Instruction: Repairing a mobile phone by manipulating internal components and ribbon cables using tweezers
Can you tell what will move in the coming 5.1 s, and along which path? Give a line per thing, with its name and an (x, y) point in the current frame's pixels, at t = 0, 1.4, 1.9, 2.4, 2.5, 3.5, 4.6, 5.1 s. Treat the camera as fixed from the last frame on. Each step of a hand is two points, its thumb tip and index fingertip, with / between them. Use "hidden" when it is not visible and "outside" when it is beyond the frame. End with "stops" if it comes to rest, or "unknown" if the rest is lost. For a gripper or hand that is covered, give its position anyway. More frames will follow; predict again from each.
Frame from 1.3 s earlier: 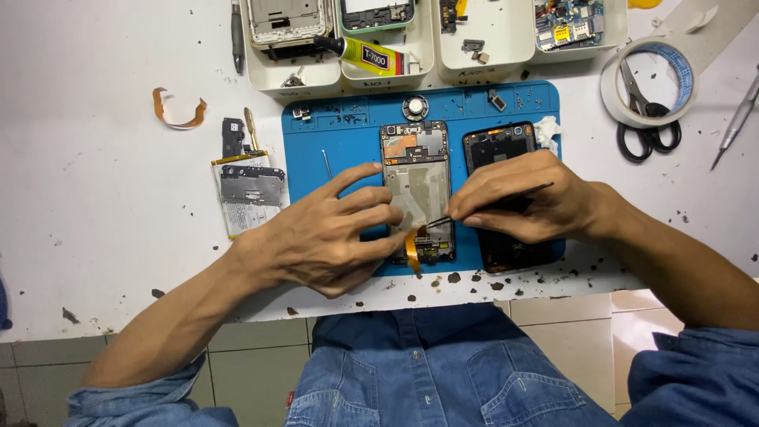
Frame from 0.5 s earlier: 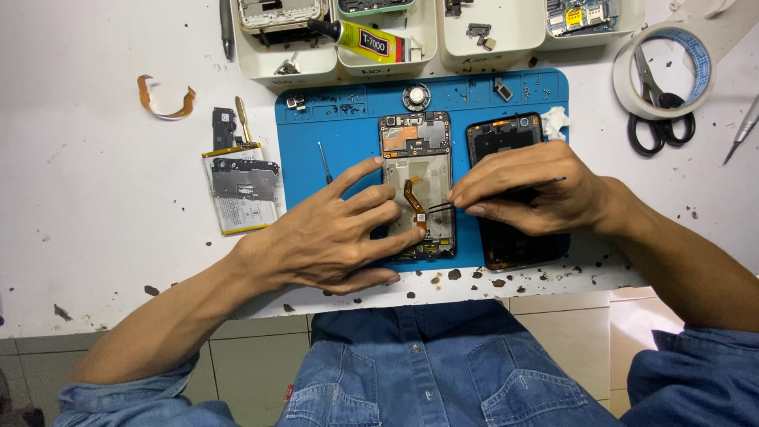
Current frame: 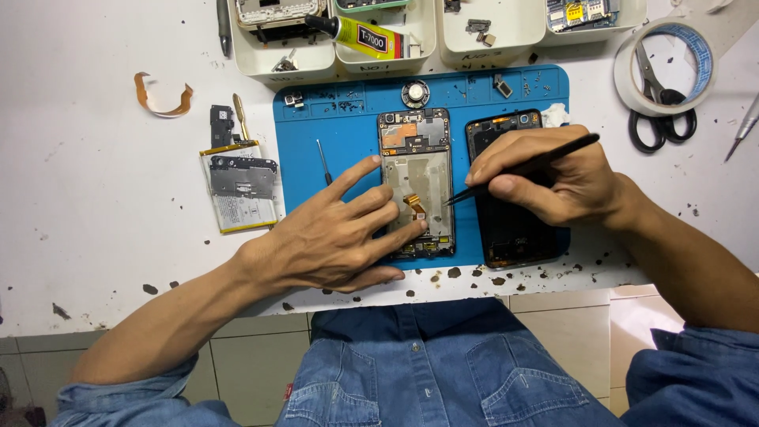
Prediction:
black tweezers: (524, 167) (537, 141) (537, 142) (538, 137) (538, 137) hidden (436, 245) (438, 241)
orange zigzag ribbon cable with white label: (416, 206) (410, 196) stops
left hand: (404, 280)/(423, 221) (406, 275)/(418, 205) (403, 270)/(418, 206) (396, 262)/(417, 197) (395, 261)/(416, 195) (395, 257)/(412, 192) (393, 246)/(397, 174) (389, 249)/(370, 182)
right hand: (490, 187)/(477, 180) (514, 151)/(492, 155) (515, 152)/(492, 156) (515, 149)/(490, 154) (515, 150)/(490, 155) (477, 212)/(452, 212) (418, 277)/(407, 190) (417, 275)/(400, 175)

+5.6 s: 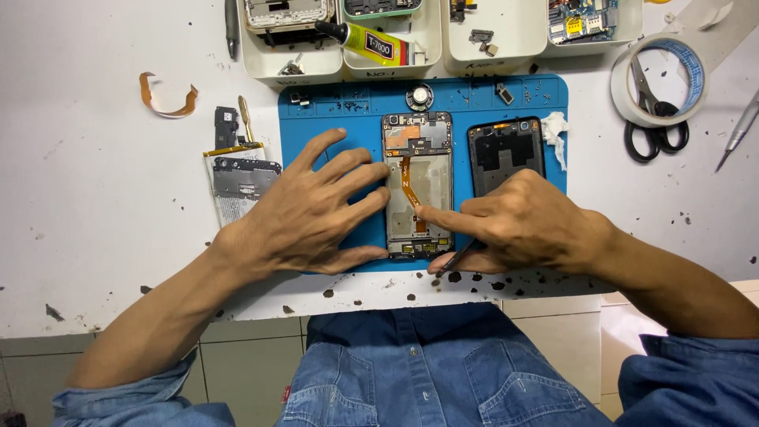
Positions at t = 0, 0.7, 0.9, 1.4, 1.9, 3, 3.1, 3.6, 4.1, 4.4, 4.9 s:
black tweezers: (463, 254) (445, 242) (464, 260) (456, 257) (462, 263) (450, 249) (450, 247) (482, 242) (477, 265) stops
left hand: (393, 256)/(381, 195) (393, 263)/(389, 200) (392, 261)/(393, 201) (394, 258)/(389, 204) (396, 257)/(388, 208) (394, 259)/(391, 209) (394, 258)/(389, 209) (395, 260)/(396, 207) (402, 289)/(425, 223) (404, 280)/(427, 213) (399, 264)/(414, 193)
right hand: (443, 275)/(418, 208) (427, 281)/(405, 183) (443, 281)/(423, 213) (441, 284)/(416, 206) (447, 285)/(420, 216) (435, 281)/(415, 196) (433, 281)/(411, 195) (455, 275)/(433, 195) (452, 248)/(430, 225) (449, 256)/(436, 232) (447, 259)/(437, 231)

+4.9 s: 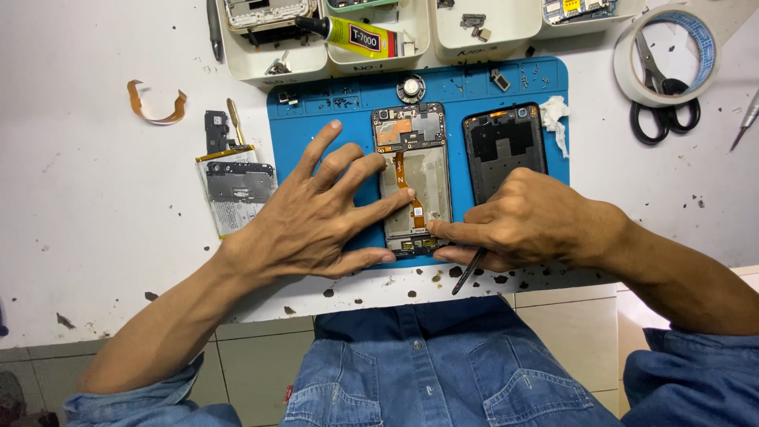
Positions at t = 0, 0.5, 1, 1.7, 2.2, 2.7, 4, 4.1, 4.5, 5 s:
black tweezers: (474, 263) (475, 261) (474, 264) (461, 254) (462, 257) (464, 265) (467, 259) (465, 255) (440, 235) (445, 237)
left hand: (396, 264)/(409, 190) (396, 259)/(409, 187) (392, 259)/(394, 174) (396, 263)/(406, 187) (395, 264)/(401, 185) (402, 274)/(410, 205) (370, 203)/(386, 194) (379, 203)/(357, 199) (387, 242)/(375, 192) (383, 244)/(375, 192)
right hand: (446, 256)/(435, 227) (446, 260)/(433, 226) (445, 264)/(431, 222) (431, 261)/(425, 218) (432, 262)/(427, 218) (434, 263)/(422, 213) (434, 249)/(425, 215) (432, 244)/(425, 211) (420, 218)/(408, 190) (418, 221)/(404, 195)

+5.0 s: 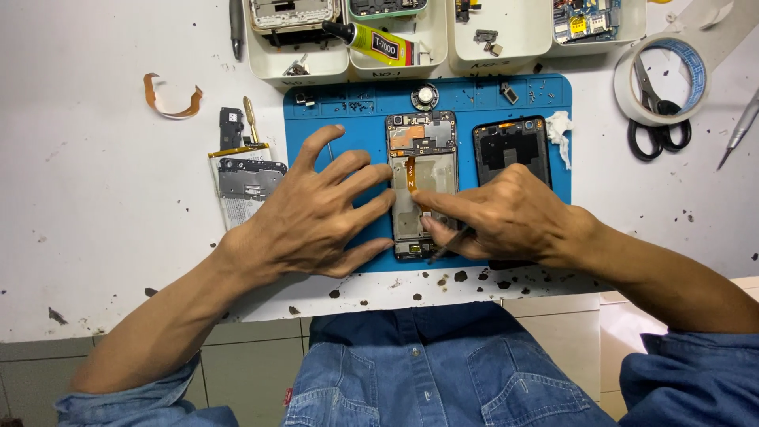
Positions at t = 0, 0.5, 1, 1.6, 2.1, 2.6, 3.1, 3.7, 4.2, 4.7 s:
black tweezers: (454, 241) (448, 240) (467, 252) (465, 243) (466, 247) (469, 247) (458, 233) (447, 234) (447, 218) (472, 176)
left hand: (395, 245)/(389, 194) (396, 244)/(390, 191) (396, 242)/(389, 192) (396, 245)/(392, 192) (395, 245)/(391, 193) (395, 245)/(391, 192) (396, 246)/(392, 191) (396, 245)/(392, 193) (396, 240)/(389, 195) (409, 248)/(413, 182)
right hand: (428, 224)/(415, 198) (431, 265)/(415, 192) (452, 279)/(418, 199) (454, 275)/(421, 202) (457, 266)/(419, 207) (458, 272)/(420, 203) (444, 264)/(413, 185) (430, 255)/(408, 178) (424, 222)/(406, 162) (438, 157)/(439, 150)

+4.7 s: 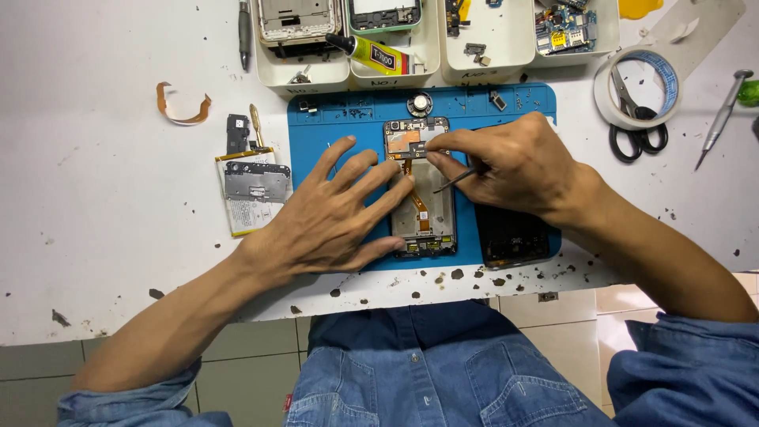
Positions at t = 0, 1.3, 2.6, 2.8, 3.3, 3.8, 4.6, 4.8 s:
black tweezers: (465, 176) (553, 89) (456, 192) (442, 189) (434, 185) (430, 193) stops
left hand: (407, 244)/(410, 181) (407, 246)/(410, 178) (409, 249)/(411, 182) (408, 251)/(412, 184) (407, 251)/(410, 184) (408, 250)/(409, 185) (404, 233)/(398, 165) (404, 235)/(400, 166)
right hand: (432, 158)/(433, 151) (538, 89)/(480, 107) (438, 153)/(429, 151) (417, 165)/(418, 153) (414, 159)/(413, 153) (417, 156)/(423, 161) stops

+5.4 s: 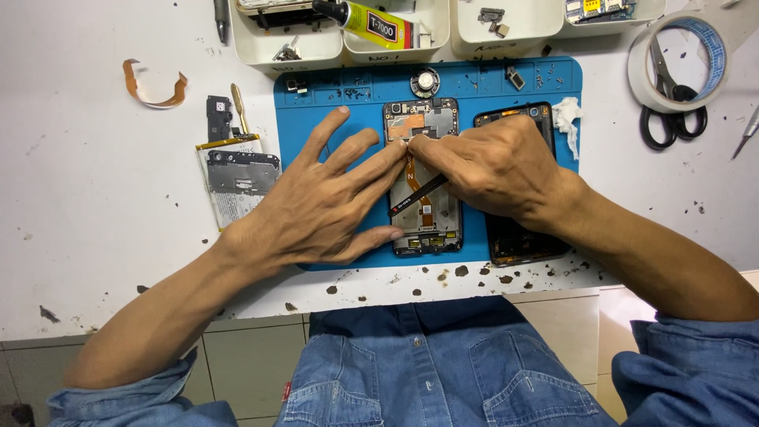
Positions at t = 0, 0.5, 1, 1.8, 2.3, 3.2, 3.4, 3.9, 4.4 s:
left hand: (406, 238)/(402, 156) (405, 240)/(401, 157) (402, 229)/(400, 156) (405, 223)/(398, 148) (404, 219)/(395, 146) stops
right hand: (428, 141)/(419, 143) (424, 143)/(424, 145) (443, 154)/(418, 141) (446, 162)/(415, 141) (449, 155)/(417, 143) (445, 158)/(416, 145) (455, 163)/(415, 141) stops

